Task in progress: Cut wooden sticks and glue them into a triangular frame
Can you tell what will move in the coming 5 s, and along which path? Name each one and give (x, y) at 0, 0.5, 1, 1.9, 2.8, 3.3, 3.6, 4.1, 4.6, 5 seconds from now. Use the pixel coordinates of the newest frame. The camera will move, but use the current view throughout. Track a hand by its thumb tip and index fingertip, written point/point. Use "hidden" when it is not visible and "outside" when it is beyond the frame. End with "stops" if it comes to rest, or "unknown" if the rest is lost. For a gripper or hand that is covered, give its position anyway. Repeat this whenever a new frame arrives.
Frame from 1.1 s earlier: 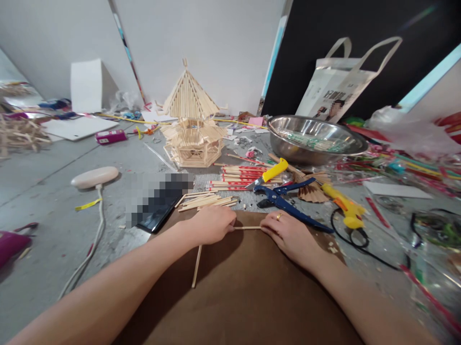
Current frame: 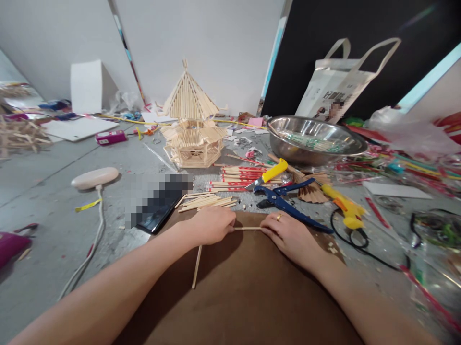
short wooden stick: (198, 260) (198, 259) (195, 278) (195, 278) (195, 278) (195, 278) (195, 278) (195, 278) (195, 277) (199, 290)
short wooden stick: hidden hidden hidden hidden (240, 251) (232, 255) (227, 253) (206, 243) (199, 261) (205, 262)
left hand: (232, 227)/(229, 227) (232, 227)/(228, 226) (227, 212)/(223, 215) (207, 211)/(205, 212) (233, 253)/(234, 254) (222, 258)/(222, 260) (219, 256)/(219, 255) (200, 241)/(200, 248) (193, 260)/(193, 266) (200, 264)/(200, 269)
right hand: (265, 228)/(262, 230) (266, 228)/(264, 228) (271, 225)/(270, 228) (276, 217)/(273, 222) (268, 243)/(257, 240) (259, 246)/(252, 243) (258, 246)/(254, 243) (267, 227)/(263, 224) (264, 228)/(261, 225) (263, 230)/(260, 228)

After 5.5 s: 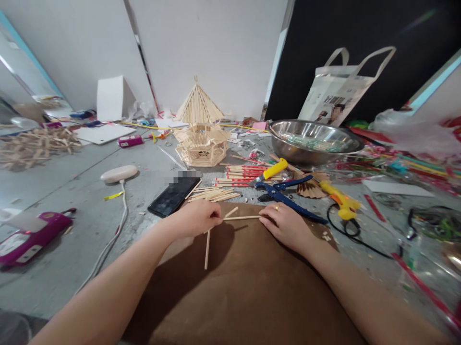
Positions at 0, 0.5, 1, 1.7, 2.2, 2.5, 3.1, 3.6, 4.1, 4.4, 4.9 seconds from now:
long wooden stick: (243, 218) (243, 218) (243, 218) (244, 218) (243, 218) (243, 218) (242, 218) (233, 219) (255, 226) (255, 226) (249, 216)
short wooden stick: (208, 243) (208, 243) (208, 243) (208, 243) (208, 243) (208, 243) (208, 243) (208, 245) (208, 240) (206, 237) (197, 235)
short wooden stick: (220, 220) (219, 217) (225, 219) (233, 221) (245, 242) (247, 243) stops
left hand: (219, 219)/(219, 223) (220, 214)/(227, 212) (208, 209)/(214, 214) (232, 227)/(240, 229) (247, 247)/(256, 250) (248, 250)/(256, 251) (223, 224)/(218, 226) (217, 228)/(206, 226) (214, 222)/(210, 227) (211, 225)/(211, 228) (209, 228)/(211, 233)
right hand: (263, 218)/(260, 218) (264, 218)/(260, 217) (264, 217)/(260, 215) (265, 216)/(261, 214) (264, 217)/(260, 216) (263, 217)/(259, 218) (257, 228)/(251, 227) (239, 220)/(236, 220) (227, 220)/(229, 222) stops

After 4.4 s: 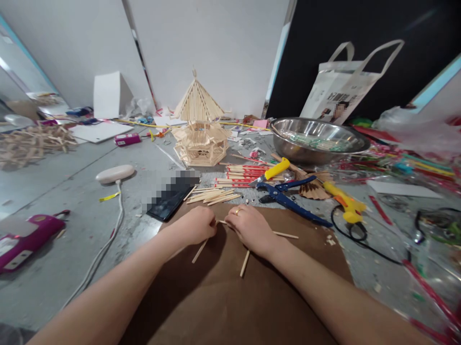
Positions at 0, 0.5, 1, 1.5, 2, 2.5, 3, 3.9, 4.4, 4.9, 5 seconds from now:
long wooden stick: (256, 229) (250, 219) (249, 219) (249, 220) (253, 216) (254, 216) (257, 217) stops
short wooden stick: (204, 244) (194, 243) (192, 239) (191, 239) (203, 236) (207, 235) (211, 237) (220, 241) (225, 238) (228, 251) (228, 251)
left hand: (210, 228)/(210, 231) (208, 232)/(210, 236) (204, 230)/(206, 235) (200, 230)/(202, 236) (214, 223)/(215, 228) (219, 225)/(220, 228) (224, 225)/(224, 228) (233, 226)/(229, 229) (235, 220)/(227, 218) (231, 237)/(228, 232) (231, 238)/(229, 232)
right hand: (228, 223)/(229, 226) (230, 224)/(230, 228) (229, 225)/(229, 228) (228, 226)/(229, 229) (230, 222)/(225, 218) (234, 221)/(229, 220) (237, 217)/(232, 220) (234, 212)/(234, 219) (272, 177)/(273, 192) (281, 223)/(282, 230) (284, 231)/(281, 236)

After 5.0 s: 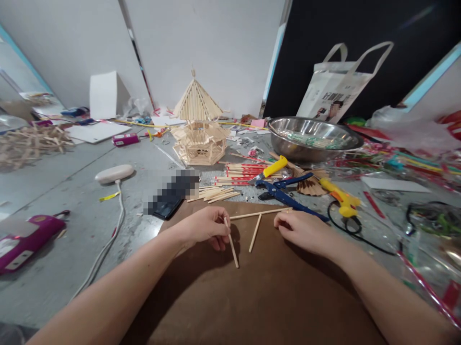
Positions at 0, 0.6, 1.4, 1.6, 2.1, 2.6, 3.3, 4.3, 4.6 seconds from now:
short wooden stick: (232, 242) (233, 247) (236, 240) (236, 240) (237, 240) (232, 243) (232, 243) (225, 233) (226, 234)
left hand: (232, 233)/(230, 228) (222, 239)/(219, 240) (224, 228)/(230, 232) (224, 228)/(230, 232) (224, 229)/(231, 232) (221, 228)/(228, 233) (231, 229)/(226, 222) (245, 255)/(252, 250) (247, 262)/(255, 254)
right hand: (283, 226)/(280, 231) (302, 197)/(297, 194) (266, 235)/(257, 233) (266, 234)/(256, 232) (265, 234)/(256, 232) (266, 234)/(258, 234) (269, 230)/(262, 227) (266, 234)/(258, 229) (266, 234)/(258, 228)

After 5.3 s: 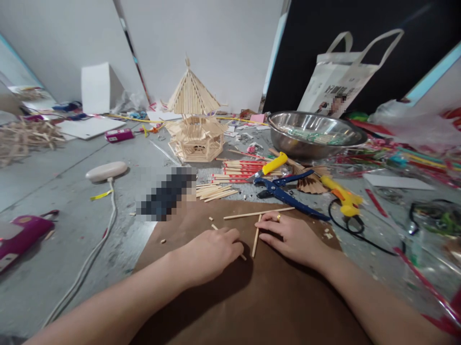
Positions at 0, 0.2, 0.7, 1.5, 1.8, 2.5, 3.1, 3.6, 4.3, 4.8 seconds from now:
short wooden stick: (228, 241) (231, 237) (237, 239) (237, 239) (238, 239) (238, 238) (238, 238) (238, 238) (235, 242) (235, 242)
yellow hot glue gun: (346, 198) (346, 198) (346, 198) (346, 198) (346, 198) (346, 198) (346, 198) (346, 198) (344, 194) (350, 189)
left hand: (233, 252)/(234, 257) (238, 254)/(236, 257) (245, 259)/(242, 262) (245, 254)/(244, 256) (245, 254)/(244, 257) (245, 254)/(244, 256) (246, 254)/(243, 255) (245, 252)/(242, 255) (225, 218)/(223, 219) (227, 216)/(222, 216)
right hand: (265, 234)/(256, 227) (265, 234)/(255, 228) (264, 235)/(256, 228) (266, 238)/(257, 231) (264, 236)/(256, 229) (264, 236)/(257, 228) (264, 236)/(257, 229) (265, 235)/(257, 227) (337, 191)/(353, 197) (342, 192)/(353, 190)

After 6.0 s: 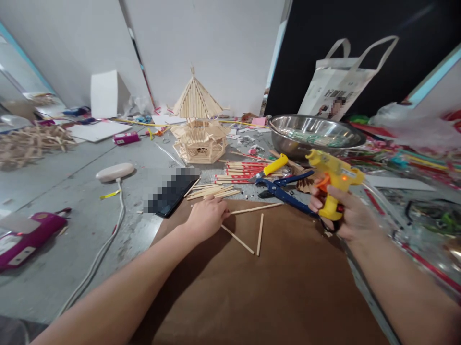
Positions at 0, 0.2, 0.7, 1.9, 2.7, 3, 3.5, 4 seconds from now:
long wooden stick: (249, 210) (248, 203) (262, 209) (231, 225) stops
yellow hot glue gun: (335, 180) (332, 181) (315, 185) (303, 193) (299, 196) stops
left hand: (227, 213)/(224, 214) (220, 208)/(219, 210) (228, 216)/(227, 219) (239, 219)/(234, 226) stops
right hand: (328, 189)/(324, 185) (317, 193)/(313, 186) (306, 200)/(305, 193) (296, 200)/(290, 198) (291, 202)/(287, 211) (290, 203)/(288, 214) stops

